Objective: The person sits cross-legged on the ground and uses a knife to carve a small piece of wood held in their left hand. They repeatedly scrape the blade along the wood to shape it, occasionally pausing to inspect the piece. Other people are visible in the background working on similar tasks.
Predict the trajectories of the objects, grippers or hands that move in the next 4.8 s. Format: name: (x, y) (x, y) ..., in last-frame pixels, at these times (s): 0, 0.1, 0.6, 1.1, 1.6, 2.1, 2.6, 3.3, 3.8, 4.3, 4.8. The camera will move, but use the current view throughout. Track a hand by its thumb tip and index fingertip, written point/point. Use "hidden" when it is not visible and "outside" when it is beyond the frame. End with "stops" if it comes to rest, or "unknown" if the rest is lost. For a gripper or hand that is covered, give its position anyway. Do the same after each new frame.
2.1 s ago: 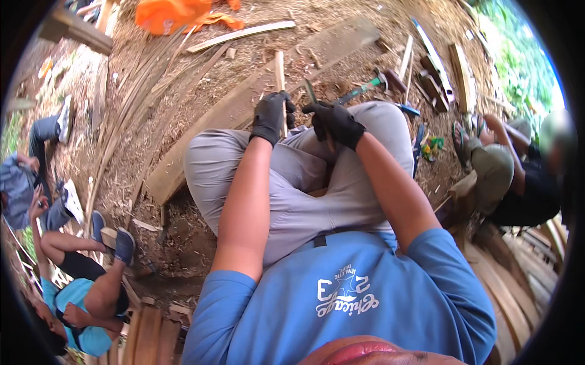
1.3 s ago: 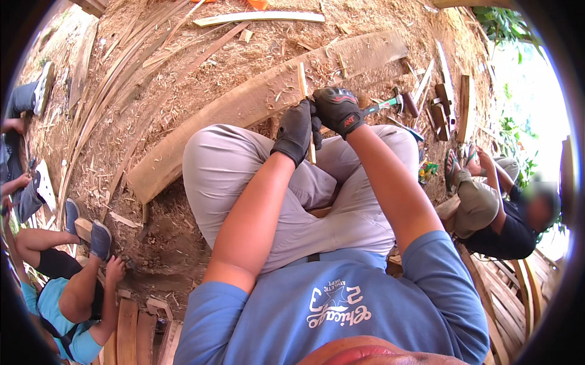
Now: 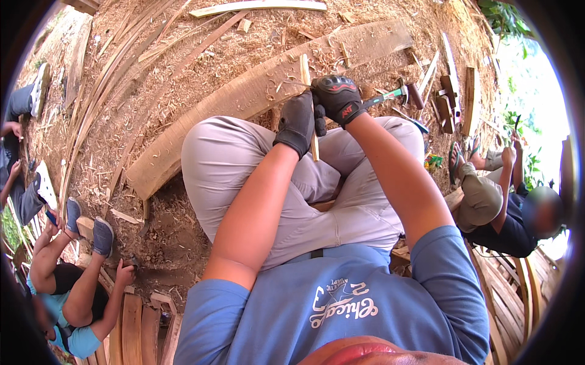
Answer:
thin wooden stick: (310, 108) (310, 107) (311, 109) (311, 108) (311, 107) (309, 116) (312, 120) (310, 123) (309, 127) stops
carving knife: (315, 87) (316, 89) (314, 85) (317, 83) (312, 74) (313, 89) (314, 86) (311, 89) stops
right hand: (319, 95)/(320, 93) (319, 94)/(321, 93) (320, 87)/(321, 88) (320, 88)/(322, 89) (318, 76)/(319, 78) (319, 93)/(319, 94) (319, 88)/(319, 92) (313, 95)/(315, 97) (313, 97)/(313, 97) (313, 90)/(315, 95) (314, 100)/(316, 97)

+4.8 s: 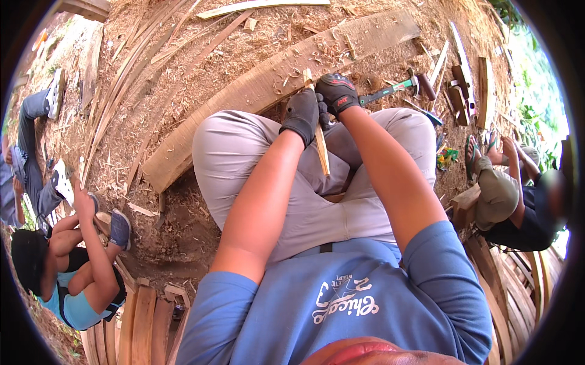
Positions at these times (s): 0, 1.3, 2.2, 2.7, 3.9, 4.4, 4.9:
carving knife: (320, 84) (320, 84) (321, 86) (319, 82) (321, 93) (321, 96) (318, 92)
right hand: (324, 94)/(325, 91) (324, 95)/(325, 92) (326, 96)/(326, 95) (323, 83)/(323, 85) (324, 95)/(326, 96) (323, 104)/(324, 104) (317, 98)/(320, 96)

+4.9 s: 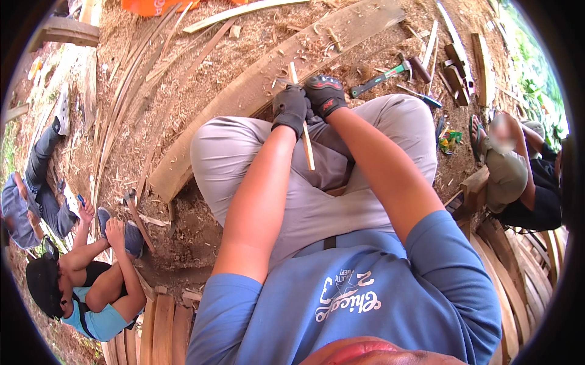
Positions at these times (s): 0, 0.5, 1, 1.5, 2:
thin wooden stick: (302, 116) (299, 110) (300, 103) (311, 138) (364, 166)
carving knife: (309, 88) (320, 71) (373, 141) (450, 161) (474, 181)
left hand: (296, 85)/(304, 94) (291, 79)/(305, 89) (275, 75)/(279, 63) (232, 131)/(221, 106) (259, 175)/(238, 160)
right hand: (308, 94)/(312, 92) (322, 75)/(324, 77) (347, 142)/(341, 141) (416, 163)/(409, 140) (459, 176)/(454, 148)

